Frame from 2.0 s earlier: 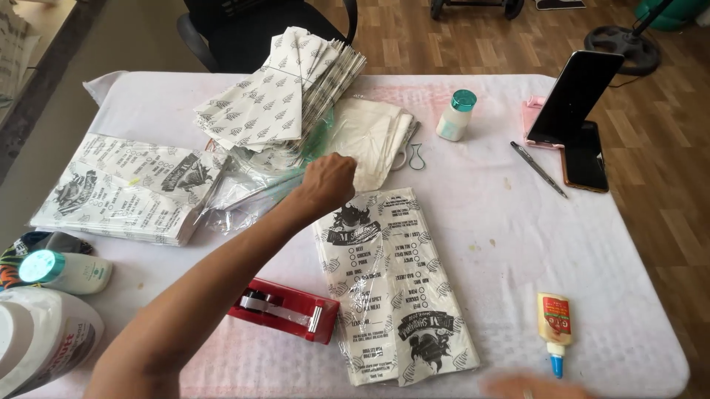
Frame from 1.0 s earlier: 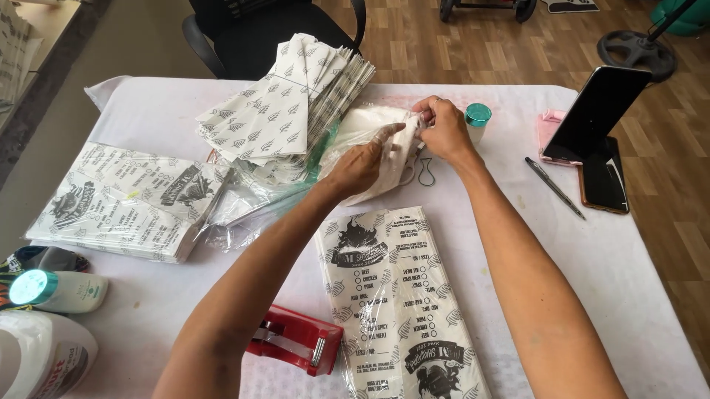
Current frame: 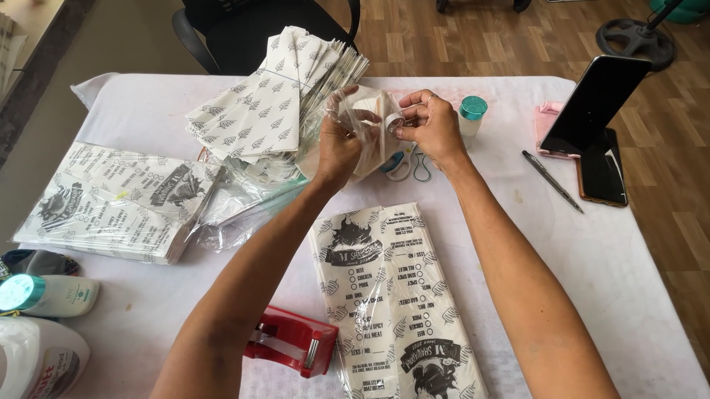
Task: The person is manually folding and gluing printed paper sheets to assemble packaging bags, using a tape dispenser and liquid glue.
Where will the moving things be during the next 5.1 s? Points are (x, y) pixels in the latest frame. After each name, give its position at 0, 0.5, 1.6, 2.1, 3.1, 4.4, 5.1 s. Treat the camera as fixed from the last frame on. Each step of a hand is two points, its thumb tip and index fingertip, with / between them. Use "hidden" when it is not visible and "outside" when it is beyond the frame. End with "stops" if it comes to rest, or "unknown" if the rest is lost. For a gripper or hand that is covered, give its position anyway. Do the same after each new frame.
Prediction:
clear plastic bag of white paper: (357, 135) (350, 137) (367, 151) (358, 167) stops
full roll of clear tape: (393, 122) (393, 129) (328, 171) (161, 323) hidden outside (414, 385)
nearly empty tape roll with white strip: (260, 336) (260, 336) (260, 336) (260, 336) (250, 330) outside outside
black tape spool hub: (266, 330) (266, 330) (266, 330) (266, 330) hidden outside outside
red tape dispenser: (286, 341) (286, 341) (286, 341) (286, 341) (266, 339) (273, 338) (273, 338)
left hand: (383, 128)/(358, 87) (393, 133)/(374, 94) (327, 177)/(326, 152) (168, 327)/(162, 298) (246, 370)/(217, 300) outside outside/(418, 372)
right hand: (393, 134)/(401, 106) (398, 129)/(401, 113) (414, 137)/(407, 118) (292, 336)/(296, 325) (279, 348)/(284, 336) outside outside

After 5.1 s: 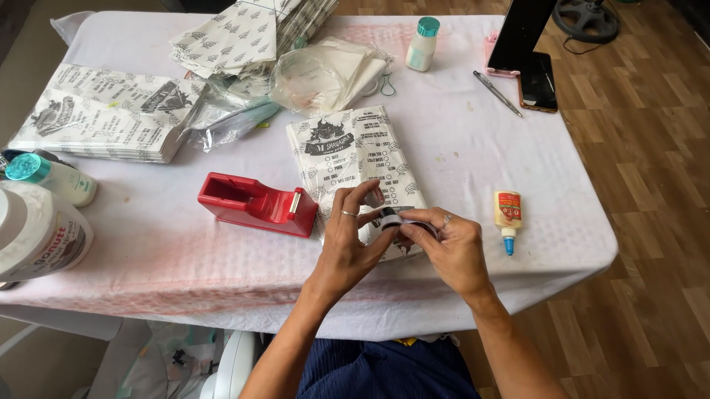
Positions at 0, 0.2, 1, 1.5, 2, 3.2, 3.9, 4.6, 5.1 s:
full roll of clear tape: (374, 197) (365, 194) (378, 229) (391, 275) (391, 289) (385, 303) stops
nearly empty tape roll with white strip: (390, 222) (390, 225) (429, 209) (453, 200) stops
black tape spool hub: (389, 217) (386, 220) (402, 204) stops
left hand: (393, 226)/(376, 179) (393, 230)/(368, 177) (385, 245)/(364, 210) (395, 294)/(374, 255) (386, 295)/(391, 276) (385, 311)/(380, 294) (389, 323)/(385, 310) (388, 315)/(387, 316) (388, 316)/(389, 311)
right hand: (401, 226)/(397, 217) (400, 228)/(398, 218) (429, 204)/(430, 185) (416, 275)/(409, 266) (399, 301)/(401, 286) (396, 316)/(391, 308) (401, 314)/(399, 300) (398, 314)/(400, 303) (397, 304)/(393, 295)

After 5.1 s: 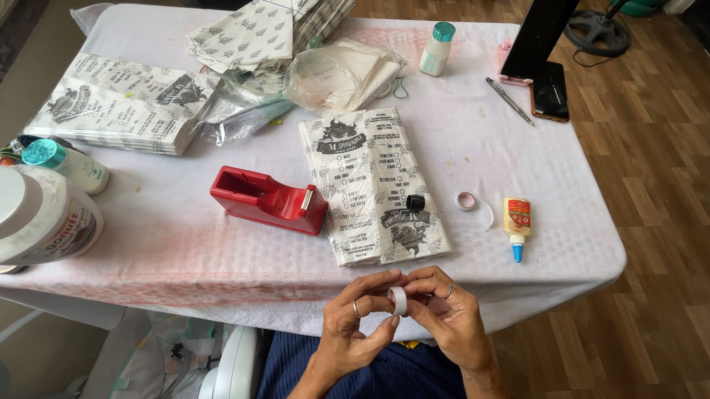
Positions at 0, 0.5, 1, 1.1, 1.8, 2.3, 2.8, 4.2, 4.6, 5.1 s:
right hand: (406, 303)/(403, 294) (400, 299)/(405, 292) (408, 294)/(411, 285) (407, 296)/(411, 288) (407, 298)/(412, 293) (407, 293)/(408, 285) (403, 292)/(405, 284) stops

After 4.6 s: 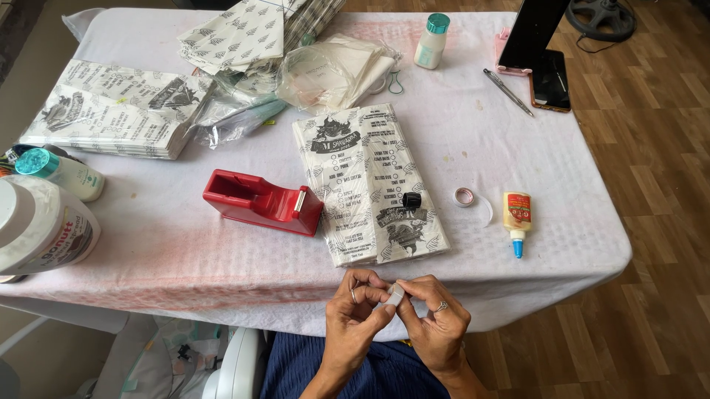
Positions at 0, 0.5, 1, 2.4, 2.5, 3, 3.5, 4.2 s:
left hand: (394, 304)/(392, 303) (392, 304)/(393, 302) (396, 307)/(390, 299) (394, 315)/(400, 309) (395, 314)/(401, 308) (390, 312)/(398, 303) (391, 320)/(397, 309) (395, 313)/(393, 304)
right hand: (396, 291)/(399, 285) (397, 290)/(399, 284) (396, 289)/(394, 277) (400, 314)/(399, 302) (400, 312)/(398, 302) (404, 304)/(400, 301) (407, 306)/(397, 302) (400, 306)/(400, 304)

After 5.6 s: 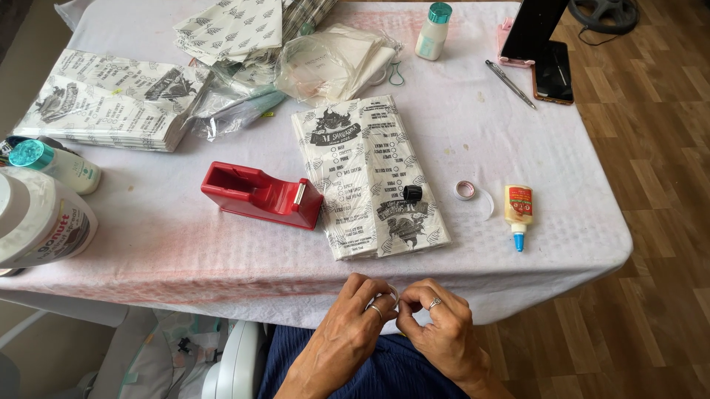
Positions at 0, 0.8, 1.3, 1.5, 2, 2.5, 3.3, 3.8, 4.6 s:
full roll of clear tape: (389, 301) (374, 320) (381, 341) (383, 334) (434, 301) (452, 255) (339, 258) (338, 232) (334, 253)
black tape spool hub: (413, 193) (413, 193) (413, 193) (413, 193) (413, 193) (416, 192) (309, 241) (327, 258) (331, 264)
left hand: (387, 304)/(392, 308) (369, 316)/(368, 325) (380, 323)/(382, 345) (381, 315)/(382, 340) (394, 272)/(389, 300) (404, 192)/(423, 169) (311, 263)/(312, 222) (334, 266)/(320, 250) (338, 271)/(323, 243)
right hand: (408, 295)/(406, 305) (395, 328)/(383, 304) (393, 337)/(394, 332) (398, 324)/(396, 322) (457, 290)/(452, 293) (482, 248)/(475, 250) (365, 240)/(358, 241) (372, 224)/(368, 225) (366, 246)/(362, 245)

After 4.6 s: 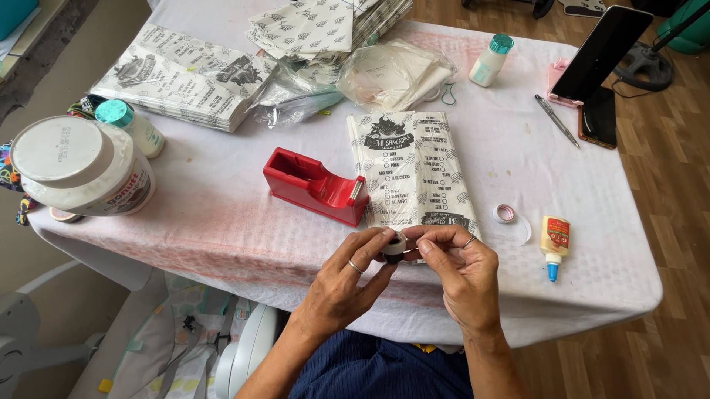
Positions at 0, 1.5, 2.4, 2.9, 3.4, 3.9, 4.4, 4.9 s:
full roll of clear tape: (393, 245) (295, 161) (293, 166) stops
black tape spool hub: (393, 254) (292, 155) (289, 166) (295, 171) stops
left hand: (392, 263)/(390, 233) (287, 162)/(295, 144) (278, 169)/(291, 149) (276, 170)/(284, 153) (289, 184)/(297, 146) (292, 185)/(295, 148) (293, 185)/(295, 147) (292, 197)/(290, 136)
right hand: (422, 243)/(418, 243) (320, 170)/(320, 174) (317, 174)/(316, 178) (314, 173)/(315, 178) (323, 173)/(323, 179) (350, 178)/(352, 184) (383, 191)/(387, 197) (395, 193)/(396, 178)

